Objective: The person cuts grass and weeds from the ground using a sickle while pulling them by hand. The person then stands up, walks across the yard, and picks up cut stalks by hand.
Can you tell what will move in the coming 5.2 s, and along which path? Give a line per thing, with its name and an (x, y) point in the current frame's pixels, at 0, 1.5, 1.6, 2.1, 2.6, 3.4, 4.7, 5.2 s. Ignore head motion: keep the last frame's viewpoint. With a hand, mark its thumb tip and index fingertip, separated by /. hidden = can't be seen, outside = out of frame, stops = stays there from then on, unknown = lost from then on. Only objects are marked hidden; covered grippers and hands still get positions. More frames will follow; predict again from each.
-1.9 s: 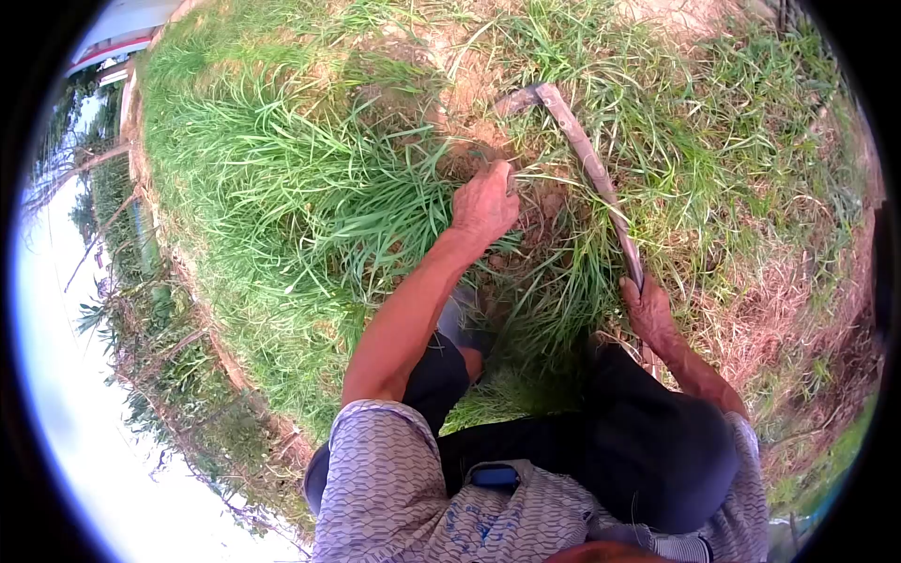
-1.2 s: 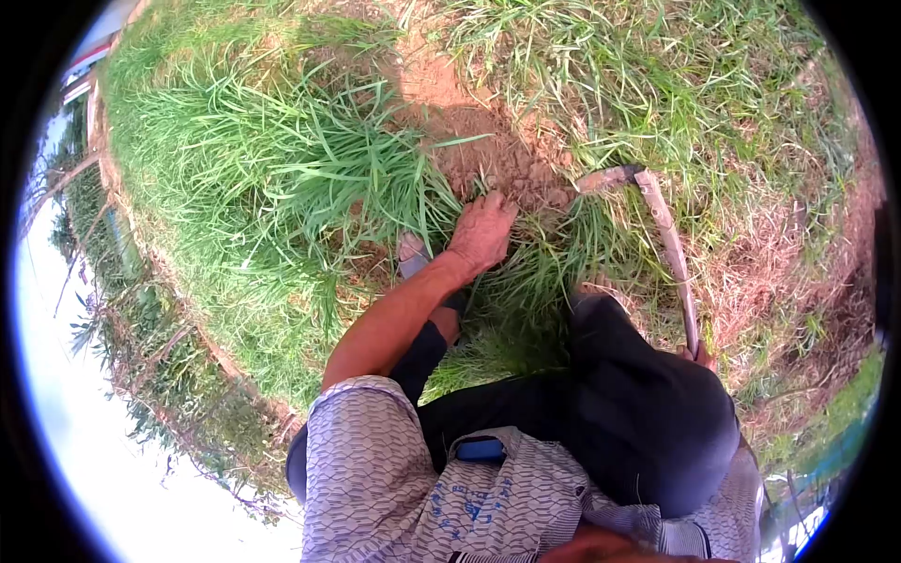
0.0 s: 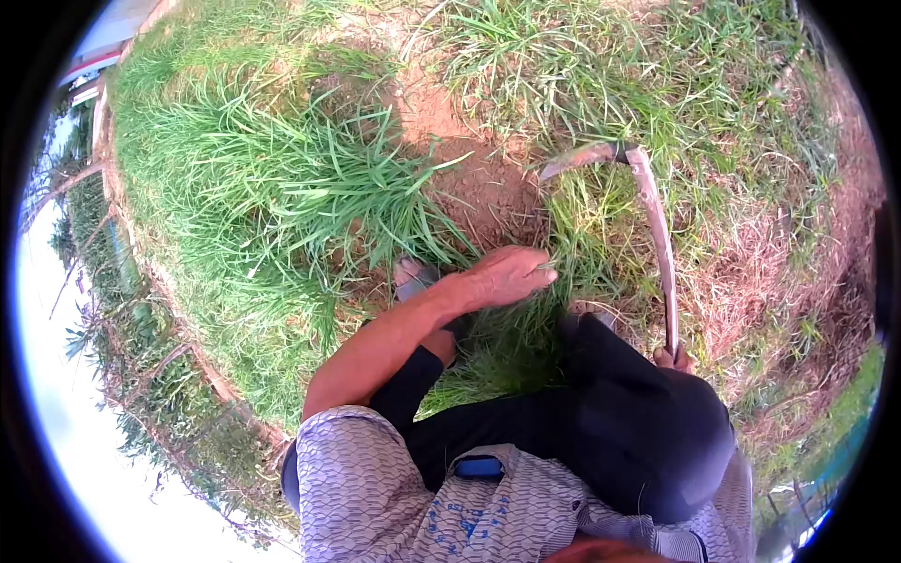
sickle with long wooden handle: (659, 228) (679, 248) (691, 262) (636, 231) (690, 191) (679, 201) (668, 178) (674, 177)
bunch of grass and weeds: hidden hidden hidden hidden (479, 167) (476, 169) (579, 179) (579, 176)
left hand: (550, 275)/(532, 271) (525, 225)/(519, 215) (529, 241)/(523, 228) (520, 219)/(496, 225) (506, 187)/(499, 193) (516, 192)/(506, 172) (581, 234)/(583, 189) (582, 200)/(569, 181)
right hand: (657, 348)/(662, 348) (704, 347)/(709, 335) (702, 364)/(705, 357) (679, 334)/(682, 328) (672, 323)/(676, 317) (664, 306)/(666, 304) stops

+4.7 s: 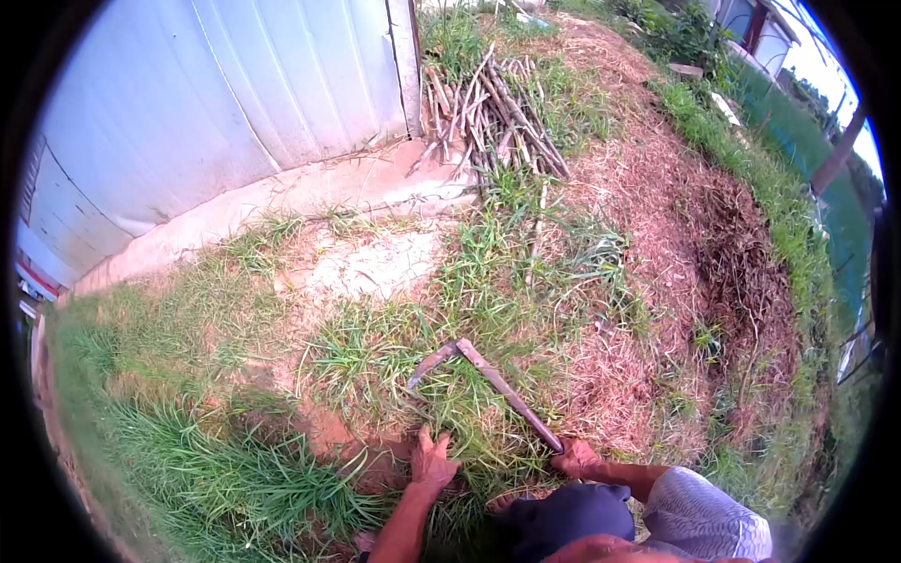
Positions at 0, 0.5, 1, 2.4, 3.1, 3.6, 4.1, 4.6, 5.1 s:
bunch of grass and weeds: (439, 429) (442, 426) (495, 445) (459, 435) stops
left hand: (462, 461)/(446, 434) (452, 440)/(438, 433) (505, 453)/(489, 456) (464, 448)/(447, 433) (461, 449)/(452, 444) stops
right hand: (554, 462)/(559, 449) (553, 464)/(558, 454) (552, 472)/(551, 467) (551, 464)/(559, 455) (551, 463)/(554, 456) (551, 463)/(556, 454) (551, 463)/(560, 455) (549, 464)/(559, 456) (551, 467)/(552, 458)

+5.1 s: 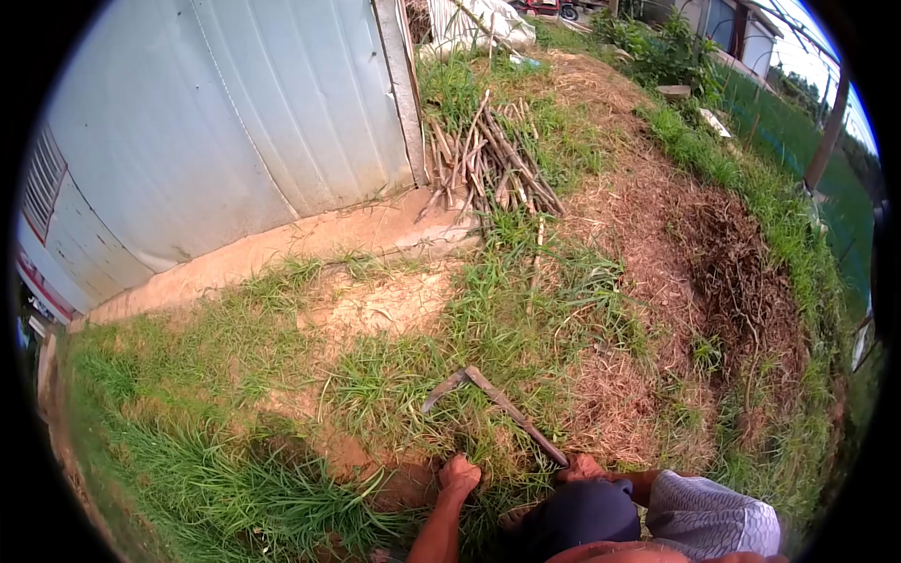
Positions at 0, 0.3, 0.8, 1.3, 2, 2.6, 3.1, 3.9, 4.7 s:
sickle with long wooden handle: (505, 405) (506, 404) (512, 411) (497, 372) (462, 401) (513, 427) (453, 408) (463, 375) (451, 423)
bunch of grass and weeds: (472, 457) (473, 458) (511, 465) (477, 443) (399, 403) (420, 426) (400, 434) (403, 444) (401, 451)
left hand: (477, 466)/(465, 463) (474, 466)/(464, 462) (497, 481)/(493, 477) (462, 459)/(458, 442) (376, 405)/(376, 398) (394, 431)/(393, 428) (367, 438)/(365, 432) (371, 453)/(368, 445) (371, 461)/(366, 452)
right hand: (559, 480)/(560, 472) (559, 478)/(560, 475) (557, 471)/(562, 470) (521, 432)/(530, 439) (499, 448)/(511, 450) (549, 487)/(561, 487) (494, 455)/(506, 457) (485, 433)/(499, 441) (494, 467)/(507, 464)

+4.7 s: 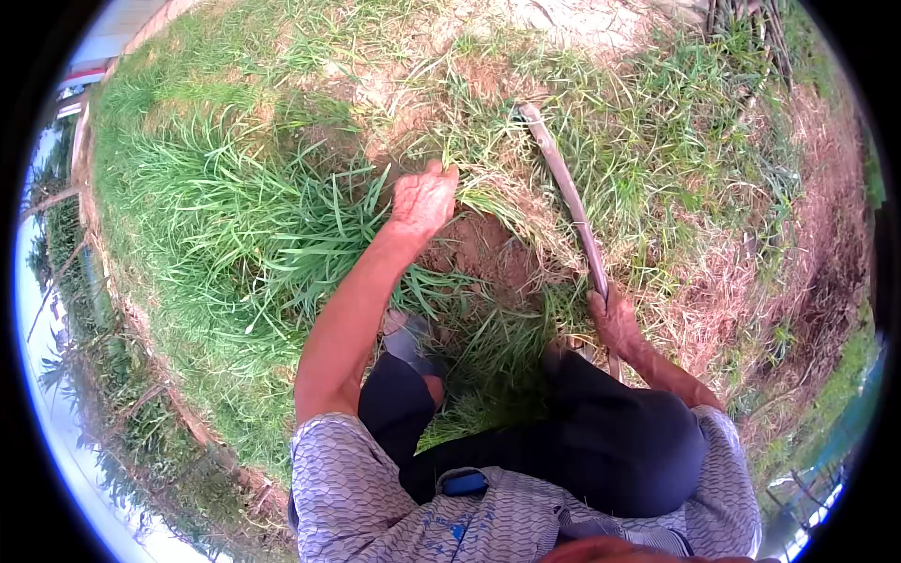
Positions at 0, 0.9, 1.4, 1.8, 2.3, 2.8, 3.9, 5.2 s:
sickle with long wooden handle: (570, 194) (595, 163) (691, 181) (657, 231) (637, 229) (631, 257) (631, 281) (676, 223)
bunch of grass and weeds: (496, 201) (494, 201) (541, 239) (558, 266) (557, 264) (554, 270) (512, 268) (512, 194)
left hand: (445, 199)/(444, 183) (454, 207)/(444, 171) (513, 222)/(528, 205) (526, 248)/(550, 232) (521, 246)/(542, 233) (519, 248)/(543, 237) (479, 252)/(489, 235) (504, 181)/(476, 156)
right hand: (591, 285)/(599, 286) (603, 259)/(611, 269) (662, 274)/(658, 289) (642, 328)/(640, 338) (629, 335)/(627, 341) (623, 347)/(621, 359) (625, 377)/(630, 378) (646, 312)/(643, 323)

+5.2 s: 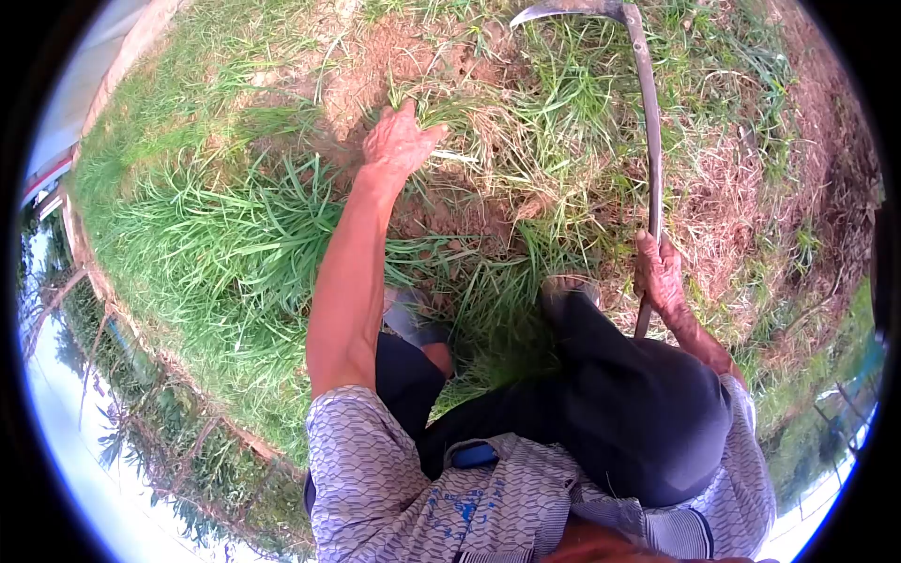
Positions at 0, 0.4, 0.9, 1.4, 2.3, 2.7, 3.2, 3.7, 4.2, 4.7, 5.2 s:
sickle with long wooden handle: (652, 127) (623, 155) (622, 152) (625, 165) (409, 137) (543, 150) (460, 132) (589, 124) (661, 167) (775, 510) hidden
bunch of grass and weeds: (458, 141) (514, 177) (398, 130) (547, 55) hidden hidden hidden hidden hidden hidden hidden
left hand: (442, 130)/(410, 113) (483, 196)/(470, 196) (400, 140)/(381, 138) (607, 116)/(585, 94) (321, 184)/(319, 189) (341, 207)/(336, 210) (355, 201)/(348, 193) (421, 232)/(412, 246) (339, 268)/(353, 244) unknown
right hand: (639, 235)/(640, 248) (631, 258)/(631, 261) (631, 242)/(636, 254) (625, 240)/(630, 246) (480, 205)/(499, 193) (607, 249)/(617, 247) (530, 221)/(552, 212) (630, 246)/(638, 255) (689, 373)/(694, 385) outside unknown

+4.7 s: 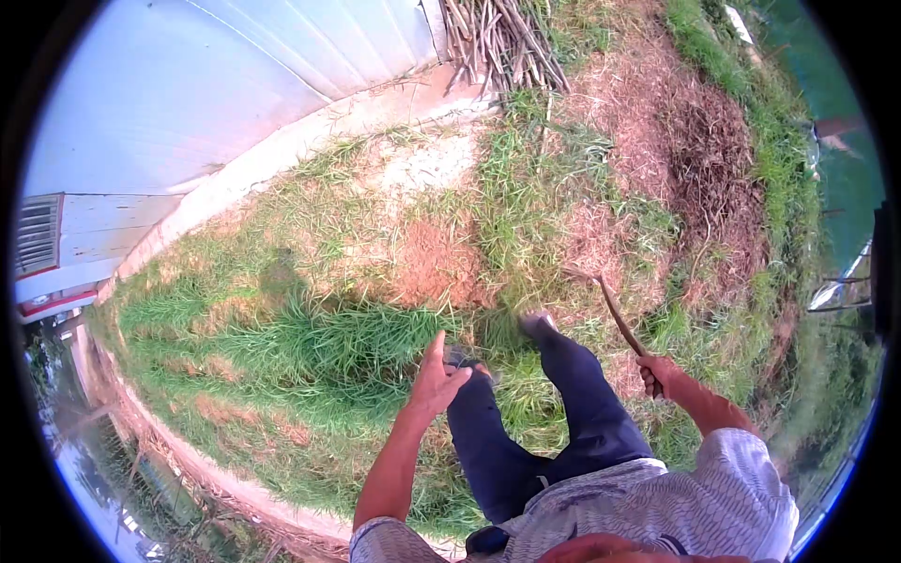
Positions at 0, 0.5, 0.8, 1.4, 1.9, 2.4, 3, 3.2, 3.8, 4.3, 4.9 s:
sickle with long wooden handle: (617, 317) (711, 374) (707, 414) (811, 320) (795, 281) (801, 328) (788, 267) (782, 210) (788, 163) (777, 133) (779, 167)
left hand: (465, 370)/(449, 342) (449, 480)/(442, 470) (447, 492)/(447, 484) (453, 463)/(447, 460) (503, 389)/(478, 376) (567, 362)/(531, 345) (539, 202)/(495, 180) (344, 117)/(360, 138) (588, 213)/(567, 209) (559, 194)/(541, 197) (601, 150)/(598, 156)
right hand: (638, 360)/(646, 369) (703, 405)/(703, 419) (691, 446)/(687, 460) (732, 433)/(733, 434) (779, 363)/(777, 365) (784, 368)/(781, 372) (784, 297)/(778, 295) (784, 256)/(784, 257) (799, 224)/(800, 233) (792, 183)/(792, 193) (782, 207)/(784, 219)

